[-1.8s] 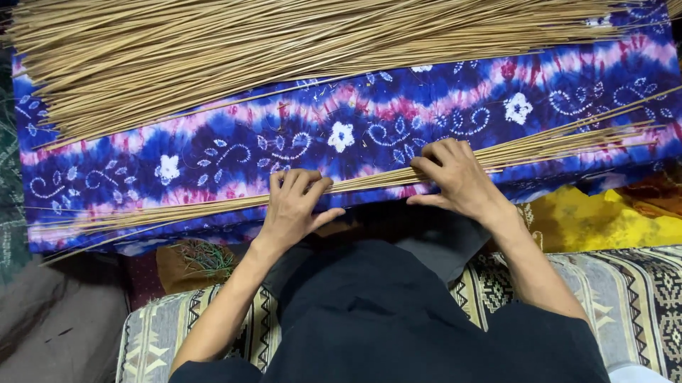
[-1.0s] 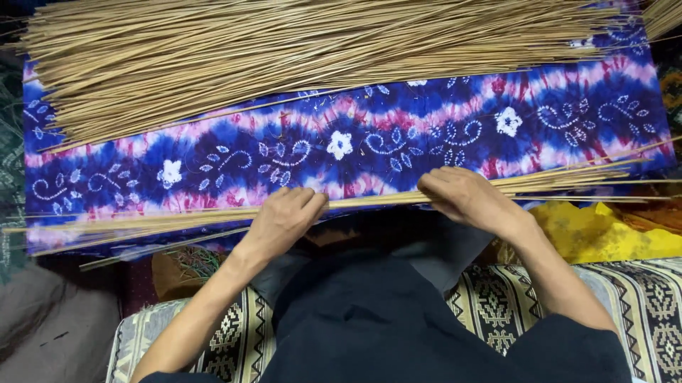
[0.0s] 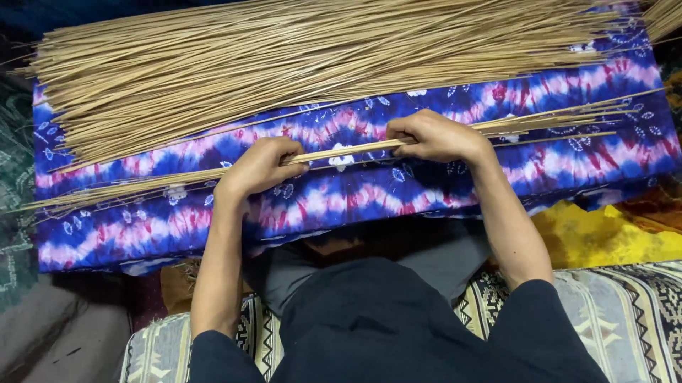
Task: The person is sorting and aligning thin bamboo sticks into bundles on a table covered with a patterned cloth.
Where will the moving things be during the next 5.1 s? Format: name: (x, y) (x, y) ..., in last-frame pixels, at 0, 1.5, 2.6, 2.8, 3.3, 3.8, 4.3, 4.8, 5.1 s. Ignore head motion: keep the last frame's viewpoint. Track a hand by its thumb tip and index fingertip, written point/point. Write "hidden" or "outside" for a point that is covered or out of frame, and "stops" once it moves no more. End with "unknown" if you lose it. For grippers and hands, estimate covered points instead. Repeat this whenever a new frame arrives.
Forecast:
small bundle of thin bamboo sticks: (350, 150) (376, 152) (367, 171) (361, 180) (360, 168) (368, 166) stops
left hand: (302, 172)/(298, 166) (334, 171)/(332, 162) (320, 192)/(320, 182) (311, 205)/(307, 195) (310, 196)/(312, 181) (324, 193)/(318, 182) (318, 187)/(317, 177) (317, 190)/(317, 179) (321, 192)/(317, 182)
right hand: (400, 155)/(397, 146) (427, 157)/(425, 150) (418, 174)/(413, 164) (409, 182)/(404, 172) (410, 172)/(408, 161) (414, 168)/(417, 161) (414, 162)/(416, 155) (415, 165)/(418, 158) (412, 167)/(413, 160)

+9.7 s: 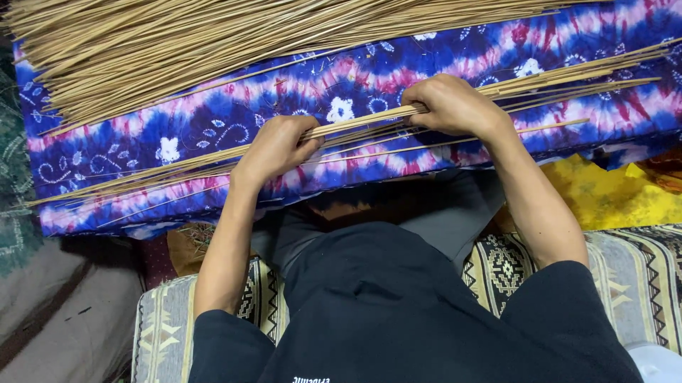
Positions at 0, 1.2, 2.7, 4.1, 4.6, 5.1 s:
left hand: (316, 147)/(313, 141) (331, 155)/(305, 151) (317, 150)/(313, 142) stops

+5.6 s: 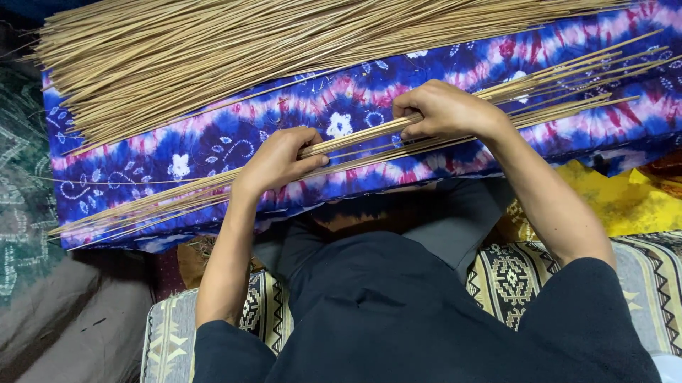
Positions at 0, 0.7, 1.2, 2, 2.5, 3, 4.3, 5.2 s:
small bundle of thin bamboo sticks: (362, 135) (355, 116) (324, 99) (353, 130) (356, 134) (354, 134) (352, 117) (368, 137)
left hand: (318, 163)/(316, 155) (283, 160)/(277, 146) (177, 145)/(173, 120) (308, 159)/(303, 149) (313, 158)/(310, 152) (312, 158)/(308, 151) (307, 147)/(302, 134) (331, 153)/(327, 146)
right hand: (409, 140)/(406, 126) (430, 105)/(430, 97) (448, 87)/(454, 75) (398, 131)/(403, 122) (400, 136)/(401, 127) (401, 134)/(401, 126) (406, 112)/(410, 105) (420, 127)/(420, 119)

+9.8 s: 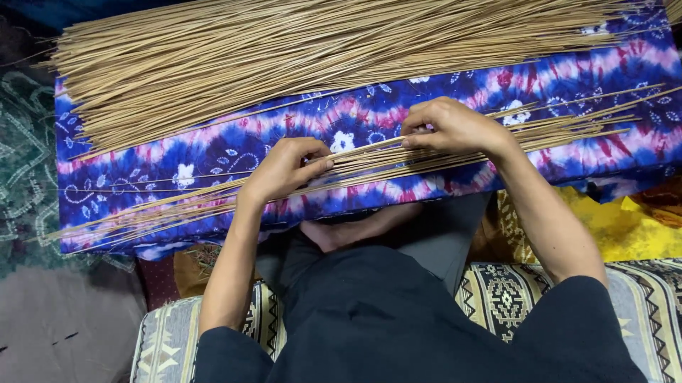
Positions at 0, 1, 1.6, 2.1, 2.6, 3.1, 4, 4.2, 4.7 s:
left hand: (332, 165)/(332, 164) (318, 162)/(319, 159) (321, 161)/(319, 157) (322, 164)/(320, 159) (320, 157)/(322, 159) (331, 193)/(335, 174) (312, 142)/(311, 131) (318, 112)/(321, 96) (323, 113)/(323, 110)
right hand: (407, 146)/(411, 143) (402, 145)/(404, 140) (403, 145)/(405, 141) (403, 146)/(409, 142) (405, 143)/(406, 142) (404, 180)/(406, 161) (390, 116)/(389, 110) (358, 106)/(357, 96) (367, 106)/(365, 101)

